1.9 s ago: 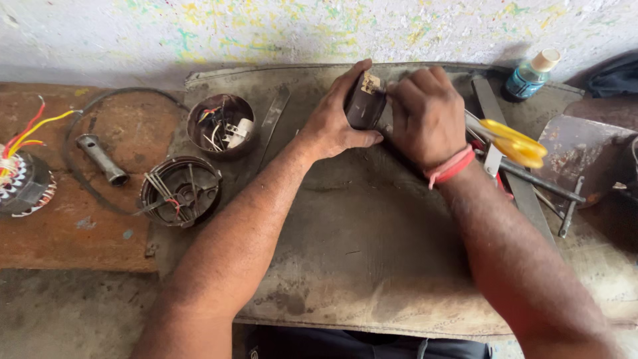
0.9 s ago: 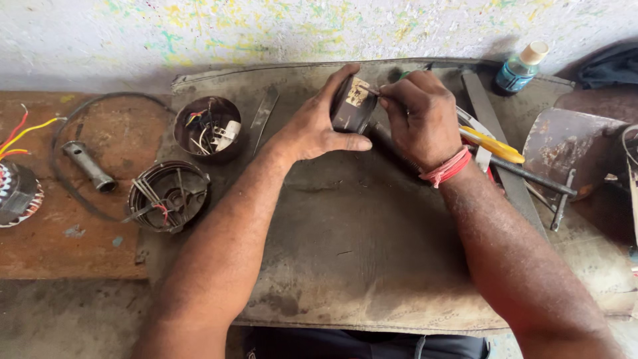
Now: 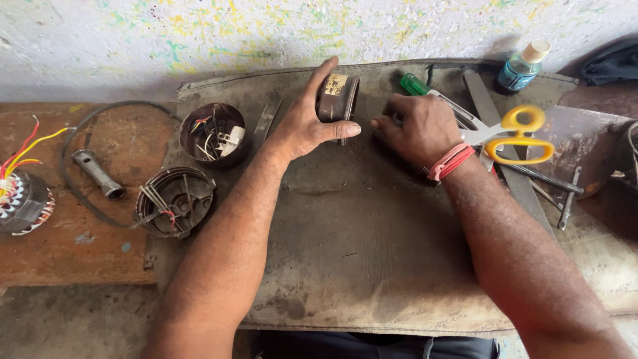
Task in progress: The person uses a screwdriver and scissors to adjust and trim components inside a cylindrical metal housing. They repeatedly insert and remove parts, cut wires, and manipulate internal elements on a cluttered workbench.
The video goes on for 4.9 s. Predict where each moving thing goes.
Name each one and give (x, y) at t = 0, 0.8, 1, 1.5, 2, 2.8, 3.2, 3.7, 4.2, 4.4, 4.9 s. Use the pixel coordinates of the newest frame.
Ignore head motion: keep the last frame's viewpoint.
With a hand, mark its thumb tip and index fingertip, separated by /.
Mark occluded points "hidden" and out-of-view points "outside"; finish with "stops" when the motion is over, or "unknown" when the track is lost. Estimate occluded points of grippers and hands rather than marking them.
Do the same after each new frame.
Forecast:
dark cylindrical metal housing with a worn label: (338, 103) (342, 117) (339, 116) (356, 120) (353, 119) (353, 117) (351, 116) (352, 117) (352, 114) (348, 117) (351, 119)
yellow-handled scissors: (485, 135) (484, 142) (490, 140) (486, 129) (474, 129) (473, 133) (470, 132) (478, 136) (474, 129) (482, 136) (480, 134)
left hand: (360, 135)/(334, 58) (344, 91)/(345, 68) (338, 92)/(336, 63) (359, 109)/(355, 72) (353, 101)/(350, 69) (351, 97)/(351, 67) (353, 98)/(351, 68) (352, 98)/(351, 69) (352, 96)/(350, 67) (350, 97)/(353, 69) (351, 103)/(355, 71)
right hand: (376, 123)/(392, 118) (397, 139)/(393, 119) (418, 140)/(404, 127) (403, 101)/(395, 89) (380, 126)/(381, 115) (379, 124)/(378, 115) (378, 119)/(374, 114) (379, 120)/(382, 111) (382, 126)/(382, 118) (394, 100)/(398, 89) (388, 104)/(396, 96)

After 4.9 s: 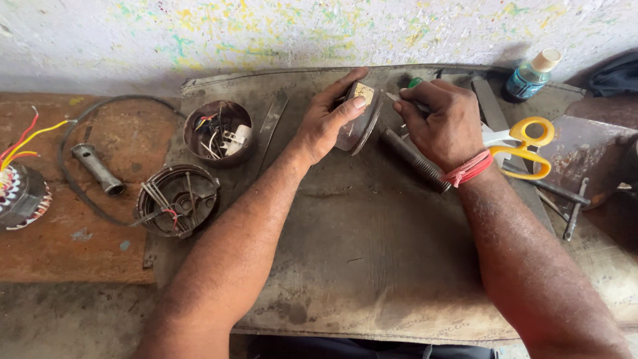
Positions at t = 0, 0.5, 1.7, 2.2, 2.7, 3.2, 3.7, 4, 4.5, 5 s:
yellow-handled scissors: (489, 138) (496, 138) (501, 155) (498, 158) (496, 168) (497, 166) (491, 146) (496, 151) (491, 137) (490, 147)
left hand: (361, 102)/(364, 71) (366, 104)/(367, 70) (369, 99)/(359, 72) (367, 95)/(358, 70) (367, 95)/(356, 69) (367, 96)/(358, 70) (373, 118)/(357, 62) (365, 98)/(339, 71) (381, 128)/(366, 78) (373, 121)/(360, 76)
right hand: (397, 105)/(406, 97) (398, 113)/(405, 106) (396, 111)/(408, 116) (394, 114)/(406, 117) (393, 123)/(402, 128) (394, 124)/(406, 130) (395, 106)/(405, 106) (392, 114)/(401, 116) (394, 98)/(403, 97) (394, 105)/(406, 106)

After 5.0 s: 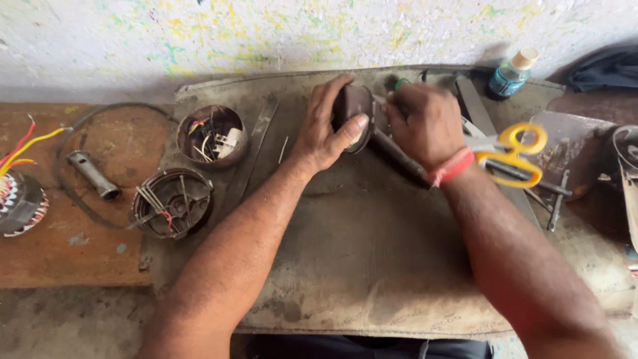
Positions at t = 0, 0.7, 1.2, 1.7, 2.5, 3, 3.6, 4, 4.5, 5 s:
dark cylindrical metal housing with a worn label: (355, 115) (332, 103) (331, 113) (330, 114) (343, 115) (336, 114) (341, 119) stops
yellow-handled scissors: (473, 144) (515, 137) (505, 135) stops
small dark piece of sandpaper: hidden hidden hidden (422, 82) (370, 127) (375, 117) (381, 111) (375, 111) (370, 109) (366, 110)
left hand: (363, 120)/(349, 77) (335, 92)/(320, 59) (330, 90)/(338, 78) (329, 86)/(336, 74) (344, 94)/(343, 81) (365, 104)/(359, 86) (373, 115)/(364, 111) (368, 113)/(360, 111) (371, 119)/(364, 99) (367, 114)/(365, 106)
right hand: (383, 104)/(394, 105) (453, 92)/(452, 79) (417, 125)/(406, 116) (423, 96)/(424, 98) (371, 118)/(368, 110) (384, 110)/(384, 86) (401, 110)/(408, 96) (371, 122)/(376, 104) (372, 118)/(377, 109) (368, 122)/(373, 110)

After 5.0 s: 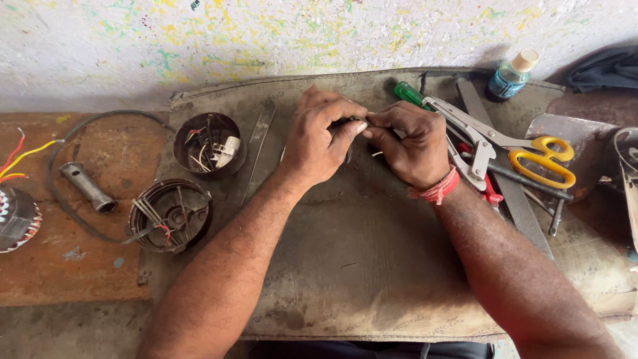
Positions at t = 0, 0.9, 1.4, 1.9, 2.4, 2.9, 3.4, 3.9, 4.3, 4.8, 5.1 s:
dark cylindrical metal housing with a worn label: (338, 128) (334, 130) (334, 130) (334, 131) (332, 131) (332, 134) (331, 136) stops
small dark piece of sandpaper: (363, 121) (356, 139) (357, 154) (353, 137) (343, 115) (342, 115) hidden hidden hidden hidden hidden
left hand: (363, 124)/(362, 116) (333, 100)/(335, 87) (333, 102)/(334, 88) (333, 102)/(333, 92) (329, 99)/(332, 91) (332, 103)/(334, 93) (332, 104)/(336, 95) (331, 106)/(336, 98) (332, 111)/(335, 97) (334, 110)/(334, 97) (331, 107)/(330, 98)
right hand: (365, 132)/(370, 120) (354, 133)/(351, 131) (354, 133)/(355, 143) (350, 109)/(350, 119) (346, 94)/(351, 100) (348, 96)/(353, 101) (346, 86)/(351, 93) (345, 86)/(349, 92) (349, 94)/(353, 101) (350, 113)/(358, 124) (349, 118)/(355, 128)

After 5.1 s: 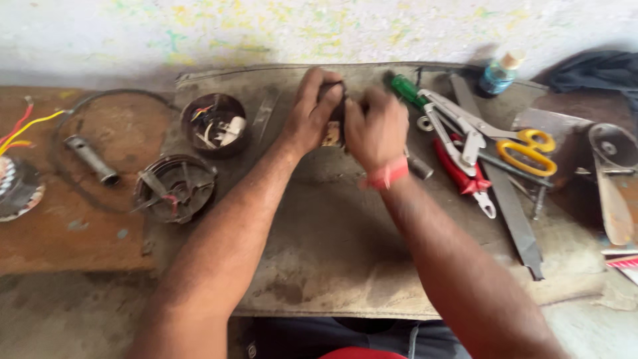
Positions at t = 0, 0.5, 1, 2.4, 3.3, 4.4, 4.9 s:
dark cylindrical metal housing with a worn label: (334, 117) (334, 119) (333, 118) (341, 119) (343, 109) stops
small dark piece of sandpaper: hidden hidden hidden (356, 106) (363, 139) (350, 143) (349, 140)
left hand: (340, 89)/(338, 81) (340, 91)/(337, 84) (336, 92)/(335, 83) (343, 87)/(318, 59) (349, 93)/(338, 72) (343, 80)/(336, 66) (346, 79)/(337, 64)
right hand: (357, 100)/(362, 110) (357, 90)/(364, 97) (352, 75)/(357, 85) (357, 85)/(357, 93) (364, 113)/(364, 115) (361, 107)/(367, 112) (361, 89)/(367, 93)

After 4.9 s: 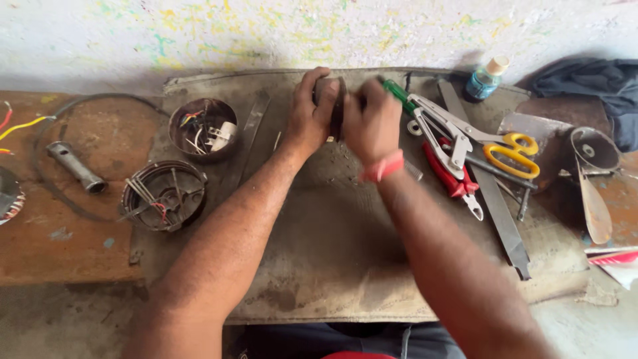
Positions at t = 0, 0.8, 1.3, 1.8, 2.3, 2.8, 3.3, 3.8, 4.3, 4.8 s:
small dark piece of sandpaper: (340, 144) (339, 140) (338, 149) (339, 153) (339, 149) (336, 146) (342, 120) (348, 95) (379, 105) (350, 120)
left hand: (336, 84)/(328, 69) (336, 83)/(329, 71) (333, 86)/(329, 76) (332, 86)/(326, 76) (333, 85)/(329, 73) (330, 86)/(325, 73) (334, 88)/(328, 73) (335, 94)/(329, 71) (344, 94)/(323, 49) (332, 88)/(319, 56)
right hand: (352, 94)/(358, 98) (351, 105)/(357, 110) (346, 121)/(353, 127) (345, 124)/(352, 128) (345, 119)/(352, 121) (347, 112)/(353, 119) (350, 102)/(356, 106) (346, 77)/(347, 84) (382, 75)/(383, 83) (350, 98)/(352, 100)

